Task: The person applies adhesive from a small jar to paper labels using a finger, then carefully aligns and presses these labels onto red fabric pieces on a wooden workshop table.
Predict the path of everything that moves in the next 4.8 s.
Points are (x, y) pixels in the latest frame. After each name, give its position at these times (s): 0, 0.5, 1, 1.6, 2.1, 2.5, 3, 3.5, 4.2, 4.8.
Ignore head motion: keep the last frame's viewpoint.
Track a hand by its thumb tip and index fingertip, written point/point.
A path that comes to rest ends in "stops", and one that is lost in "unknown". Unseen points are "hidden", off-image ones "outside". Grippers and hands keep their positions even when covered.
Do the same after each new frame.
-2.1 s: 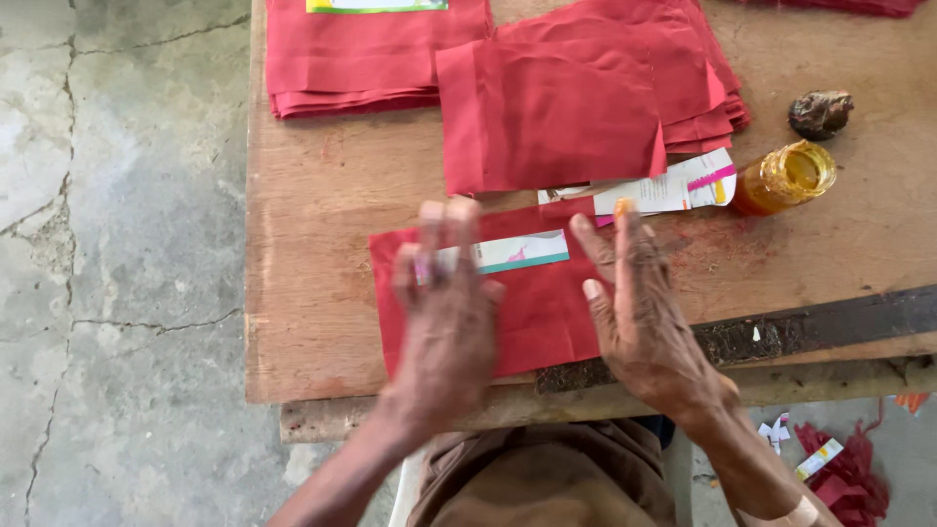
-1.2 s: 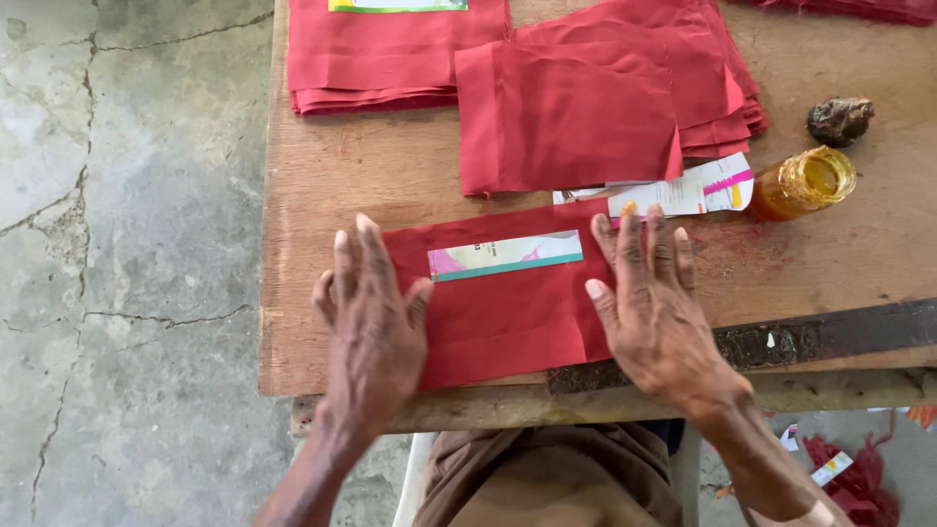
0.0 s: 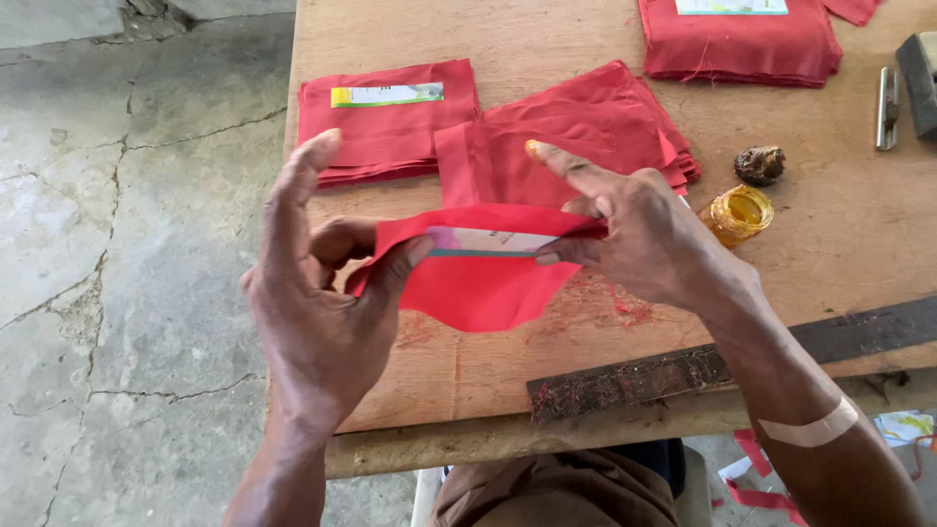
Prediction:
red fabric piece with teal-striped label: (476, 268) (560, 237) (668, 243) (482, 177) (398, 118) (397, 117) (391, 121) (397, 106) stops
red fabric piece: (527, 168) (527, 168) (527, 168) (527, 168) (527, 168) (527, 168) (532, 168) (588, 140) (591, 132) (598, 146)
white paper label with pink stripe: (590, 236) (590, 236) (590, 236) (590, 236) (590, 236) (590, 236) (590, 236) (590, 236) (590, 236) (609, 222)
left hand: (418, 234)/(321, 148) (504, 287)/(397, 119) (526, 239)/(496, 139) (392, 172)/(364, 127) (337, 105)/(298, 60) (349, 103)/(319, 36) (413, 152)/(392, 93) (418, 134)/(400, 83) (527, 99)/(543, 42) (586, 233)/(582, 215)
right hand: (542, 257)/(540, 136) (619, 193)/(659, 93) (719, 159)/(787, 47) (573, 143)/(585, 79) (511, 77)/(515, 36) (582, 138)/(585, 74) (585, 125)/(577, 61) (631, 91)/(633, 25) (631, 80)/outside (750, 200)/(761, 139)

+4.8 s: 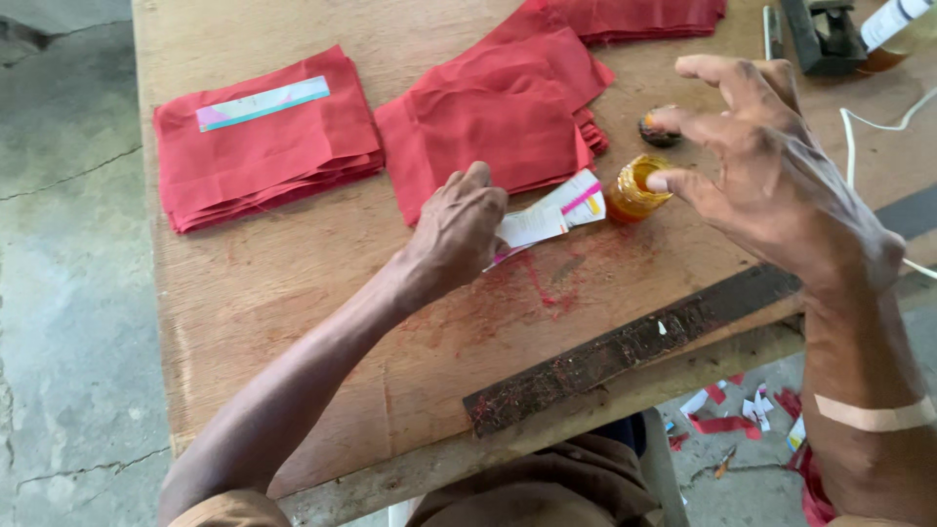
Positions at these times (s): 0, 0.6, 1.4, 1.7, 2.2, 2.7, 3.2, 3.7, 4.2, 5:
white paper label with pink stripe: (520, 230) (533, 238) (588, 263) (640, 334) (632, 355) (626, 353) (624, 348) (618, 346) (619, 345) (628, 346)
left hand: (503, 239)/(494, 222) (511, 224)/(508, 210) (571, 291)/(597, 269) (632, 345)/(648, 323) (619, 370)/(640, 348) (618, 370)/(637, 347) (583, 324)/(586, 302) (580, 326)/(584, 308) (576, 326)/(581, 307) (549, 334)/(553, 317)
right hand: (654, 190)/(654, 122) (652, 238)/(637, 170) (717, 224)/(743, 181) (722, 349)/(767, 265) (684, 434)/(710, 327) (648, 437)/(672, 330) (592, 466)/(596, 367) (674, 420)/(704, 316) (648, 422)/(640, 325) (613, 429)/(580, 356)

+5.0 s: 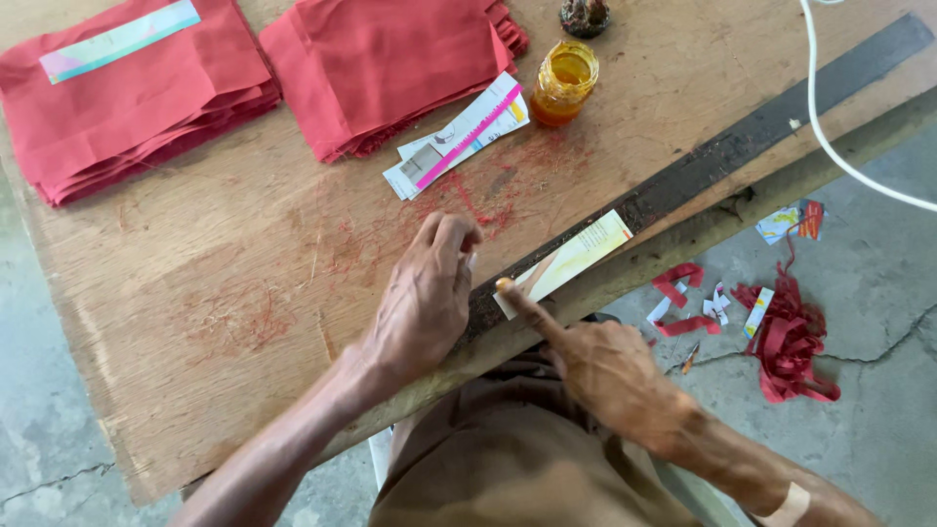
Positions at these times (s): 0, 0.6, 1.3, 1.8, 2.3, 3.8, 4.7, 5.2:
red fabric piece: (398, 62) (398, 62) (398, 62) (398, 62) (398, 62) outside (311, 312) (287, 319)
white paper label with pink stripe: (564, 263) (560, 264) (568, 257) (584, 240) (691, 212) (528, 267) (501, 299) (474, 315)
left hand: (473, 258)/(474, 239) (506, 329)/(513, 301) (515, 335)/(506, 300) (492, 304)/(493, 272) (497, 294)/(487, 295) outside (271, 408)/(181, 320) (224, 355)/(199, 316)
right hand: (559, 348)/(516, 279) (652, 289)/(627, 211) (543, 327)/(539, 271) (543, 276)/(550, 269) (724, 217)/(737, 205) (576, 267)/(581, 245) (558, 291)/(558, 268) (525, 325)/(517, 298)

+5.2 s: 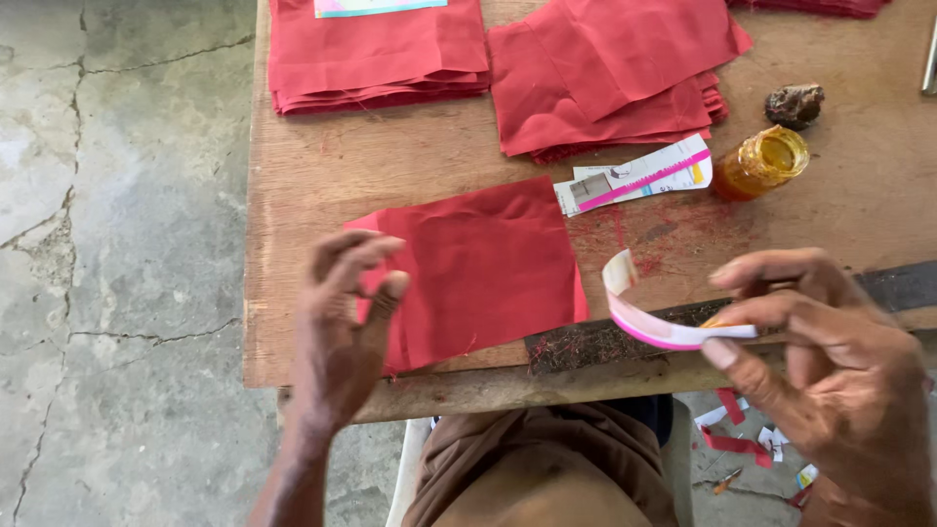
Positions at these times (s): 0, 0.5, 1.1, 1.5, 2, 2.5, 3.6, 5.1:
red fabric piece: (468, 274) (468, 274) (468, 274) (468, 274) (468, 274) (444, 267) (440, 267) (453, 274)
white paper label with pink stripe: (663, 332) (596, 304) (452, 216) (452, 230) (447, 230) (440, 232) (439, 232) (451, 234)
left hand: (410, 280)/(396, 240) (476, 295)/(500, 297) (377, 239)/(376, 242) (388, 255)/(376, 258) (384, 255)/(373, 256) (373, 257)/(336, 224) (356, 254)/(275, 206) (395, 250)/(312, 190)
right hand: (717, 360)/(722, 333) (681, 296)/(676, 276) (517, 204)/(523, 198) (509, 216)/(521, 210) (502, 219)/(514, 213) (606, 156)/(610, 103) (529, 249)/(531, 189) (414, 300)/(419, 218)

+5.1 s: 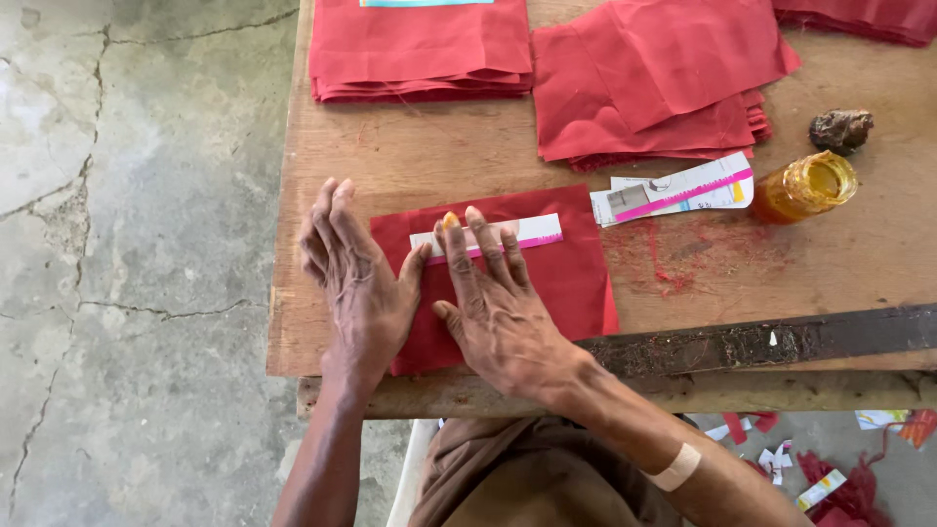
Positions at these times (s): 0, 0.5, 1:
left hand: (425, 250)/(348, 186) (506, 271)/(485, 202) (468, 294)/(432, 224)
right hand: (444, 303)/(456, 221) (572, 263)/(582, 194) (562, 271)/(572, 206)

